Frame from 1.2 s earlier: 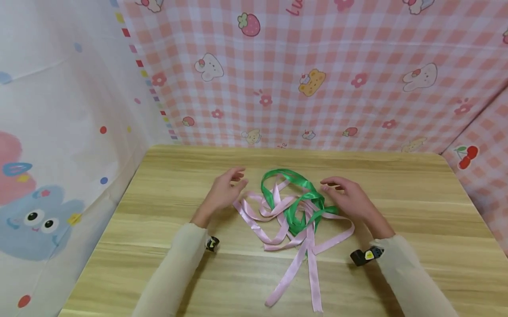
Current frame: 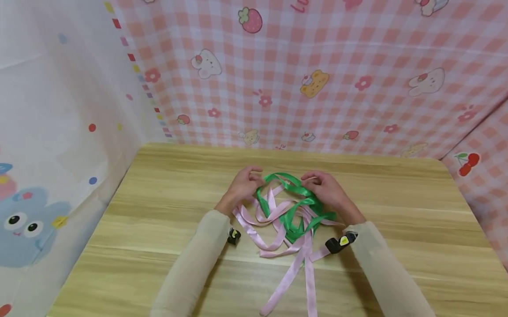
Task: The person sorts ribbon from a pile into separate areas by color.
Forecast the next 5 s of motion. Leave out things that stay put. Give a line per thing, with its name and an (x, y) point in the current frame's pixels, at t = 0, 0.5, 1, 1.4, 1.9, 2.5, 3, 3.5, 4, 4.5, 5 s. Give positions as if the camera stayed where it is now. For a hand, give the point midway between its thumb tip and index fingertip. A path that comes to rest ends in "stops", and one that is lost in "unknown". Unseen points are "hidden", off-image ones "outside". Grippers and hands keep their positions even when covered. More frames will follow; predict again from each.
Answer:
green satin ribbon: (286, 178) (282, 179) (286, 182) (292, 187) (299, 199) (300, 195) (299, 198) (296, 192) (289, 173) stops
left hand: (262, 175) (256, 175) (273, 175) (287, 182) (275, 192) (229, 177) (209, 178) (198, 173) (192, 162) (193, 160) (198, 161)
right hand: (299, 180) (302, 178) (299, 176) (301, 181) (322, 190) (370, 193) (384, 200) (390, 195) (379, 175) (373, 169) (370, 169)

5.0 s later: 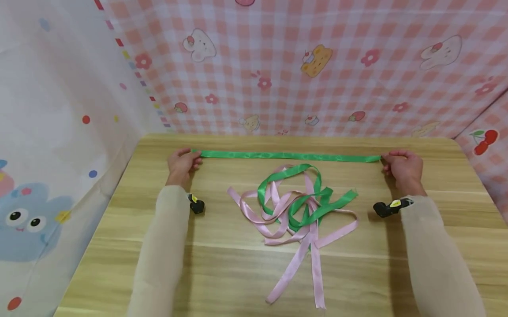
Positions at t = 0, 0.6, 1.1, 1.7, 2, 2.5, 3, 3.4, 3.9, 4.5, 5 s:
green satin ribbon: (291, 171) (291, 171) (291, 171) (284, 176) (286, 189) (291, 170) (292, 180) (290, 189) (292, 182) stops
left hand: (197, 151) (194, 149) (248, 164) (261, 188) (257, 191) (245, 167) (233, 164) (226, 169) (209, 168) (191, 171) (183, 173)
right hand: (377, 154) (390, 150) (328, 161) (309, 176) (315, 184) (335, 169) (345, 174) (350, 184) (375, 179) (399, 183) (402, 183)

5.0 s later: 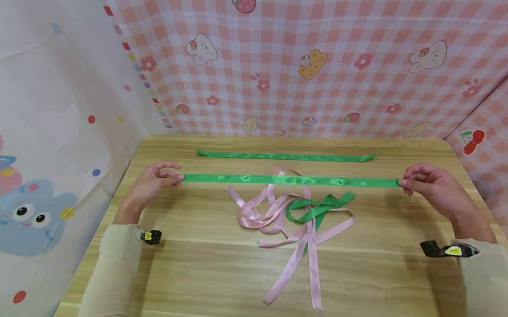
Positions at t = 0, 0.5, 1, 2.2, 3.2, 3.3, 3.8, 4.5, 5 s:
green satin ribbon: (291, 180) (288, 177) (283, 162) stops
green satin ribbon: (306, 217) (306, 217) (306, 217) (306, 217) (306, 217) (306, 217) (307, 210) (298, 207) (302, 192)
left hand: (185, 172) (184, 169) (187, 157) (192, 157) (238, 165) (252, 171) (283, 192) (293, 205) (282, 183)
right hand: (395, 180) (387, 176) (376, 159) (372, 161) (336, 181) (328, 187) (311, 204) (300, 201) (310, 200)

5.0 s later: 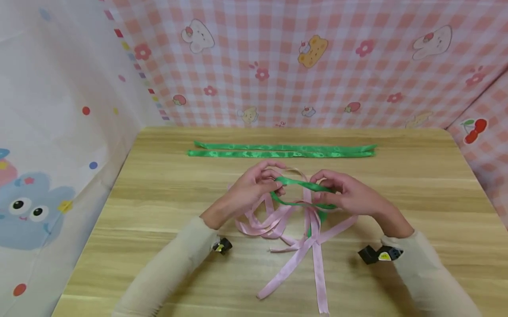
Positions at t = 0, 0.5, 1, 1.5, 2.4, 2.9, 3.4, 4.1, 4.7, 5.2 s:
green satin ribbon: (302, 184) (296, 177) (294, 182) (305, 198) (291, 190) (287, 184) (287, 180) (284, 166) (281, 161) (281, 161)
left hand: (281, 175) (261, 165) (257, 176) (293, 191) (224, 182) (208, 175) (195, 173) (188, 160) (188, 155) (189, 155)
right hand: (310, 192) (334, 178) (329, 187) (315, 187) (354, 183) (364, 180) (379, 174) (376, 163) (368, 159) (367, 159)

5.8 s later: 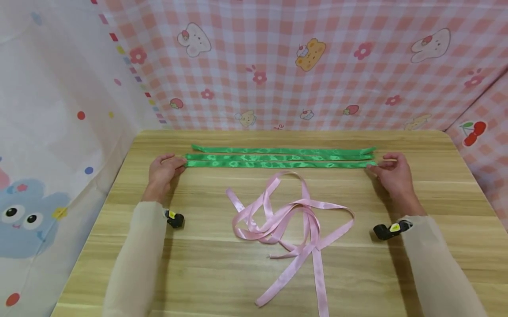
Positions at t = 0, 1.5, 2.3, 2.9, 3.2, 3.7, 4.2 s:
pink satin ribbon: (294, 205) (297, 209) (306, 219) (303, 204) (299, 202) (291, 195) (292, 189)
left hand: (183, 157) (281, 214) (289, 229) (275, 202) (257, 196) (215, 189) (187, 181)
right hand: (368, 161) (309, 210) (314, 205) (325, 199) (336, 198) (368, 190) (398, 183)

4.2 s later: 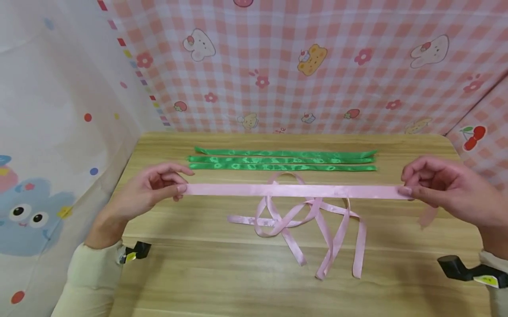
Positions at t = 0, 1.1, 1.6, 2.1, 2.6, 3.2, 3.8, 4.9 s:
pink satin ribbon: (294, 190) (287, 168) (284, 175) (282, 185) (282, 179) (282, 185) stops
pink satin ribbon: (287, 174) (287, 174) (287, 174) (287, 174) (287, 174) (287, 174) (287, 174) (283, 185)
left hand: (191, 181) (193, 165) (197, 171) (194, 179) (192, 174) (188, 177) (184, 174) (260, 191)
right hand: (398, 185) (378, 163) (368, 172) (368, 183) (368, 177) (372, 184) (373, 180) (304, 192)

